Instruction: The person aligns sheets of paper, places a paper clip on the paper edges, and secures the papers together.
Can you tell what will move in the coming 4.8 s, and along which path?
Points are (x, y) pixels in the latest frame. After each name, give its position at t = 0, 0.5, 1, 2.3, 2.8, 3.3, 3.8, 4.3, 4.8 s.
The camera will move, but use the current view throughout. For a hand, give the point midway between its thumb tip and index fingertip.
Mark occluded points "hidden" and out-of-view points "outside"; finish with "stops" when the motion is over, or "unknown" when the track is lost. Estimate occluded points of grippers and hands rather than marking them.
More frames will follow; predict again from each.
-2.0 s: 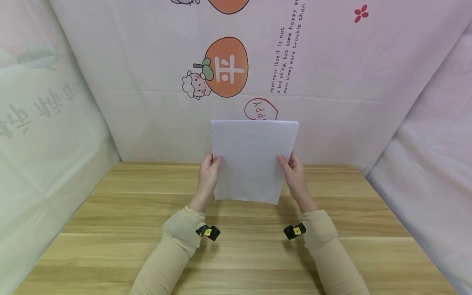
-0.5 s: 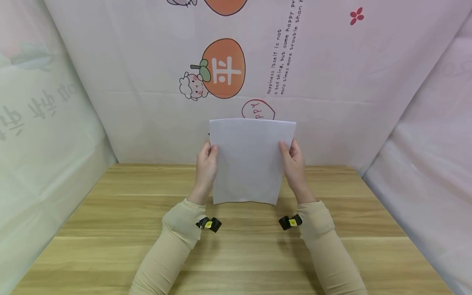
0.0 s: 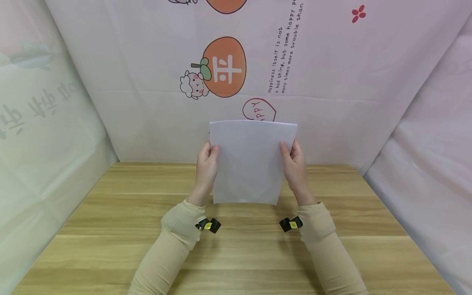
left hand: (223, 144) (224, 141) (223, 137) (224, 131) stops
right hand: (287, 138) (288, 136) (289, 131) (289, 130) (289, 126) (290, 126) (291, 125) (291, 125) (290, 129)

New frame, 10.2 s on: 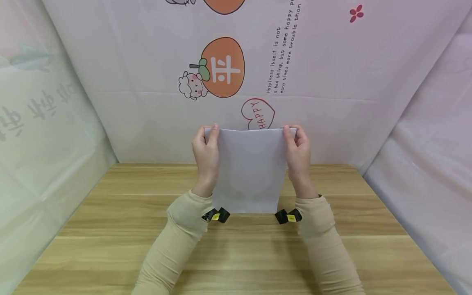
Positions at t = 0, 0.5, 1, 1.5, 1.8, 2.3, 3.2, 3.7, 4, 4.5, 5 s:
left hand: (222, 130) (222, 128) (220, 129) (219, 132) (217, 132) (213, 135) (212, 137) stops
right hand: (289, 128) (289, 127) (287, 128) (288, 130) (290, 131) (292, 135) (294, 146) (292, 152) (291, 157) (287, 164) (287, 169)

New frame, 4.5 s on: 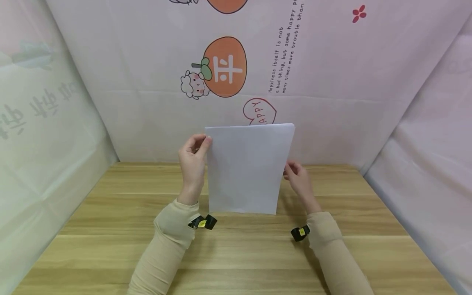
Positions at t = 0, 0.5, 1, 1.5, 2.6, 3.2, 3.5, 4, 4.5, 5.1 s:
right hand: (288, 164) (288, 168) (290, 170) (288, 172) (289, 172) (290, 174) stops

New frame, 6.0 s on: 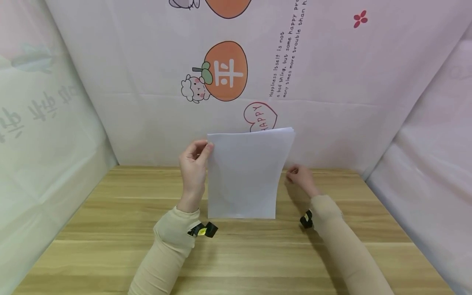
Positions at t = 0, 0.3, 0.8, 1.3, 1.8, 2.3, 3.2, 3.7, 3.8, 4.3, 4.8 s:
small paper clip: hidden hidden hidden hidden hidden hidden hidden hidden (268, 138) (257, 133) (250, 130)
right hand: (293, 174) (294, 172) (295, 167) (298, 165) (297, 160) (295, 153) (284, 145) (275, 137) (274, 136) (264, 130) (257, 124)

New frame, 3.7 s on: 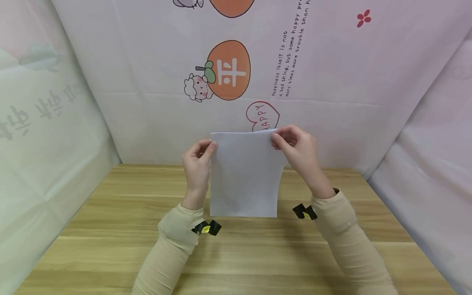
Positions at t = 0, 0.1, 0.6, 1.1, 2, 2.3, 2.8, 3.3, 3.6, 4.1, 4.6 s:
small paper clip: hidden (270, 137) (260, 132) (253, 129) (239, 130) (237, 132) (235, 133) stops
right hand: (278, 136) (276, 135) (267, 129) (260, 123) (246, 125) (243, 127) (241, 130) stops

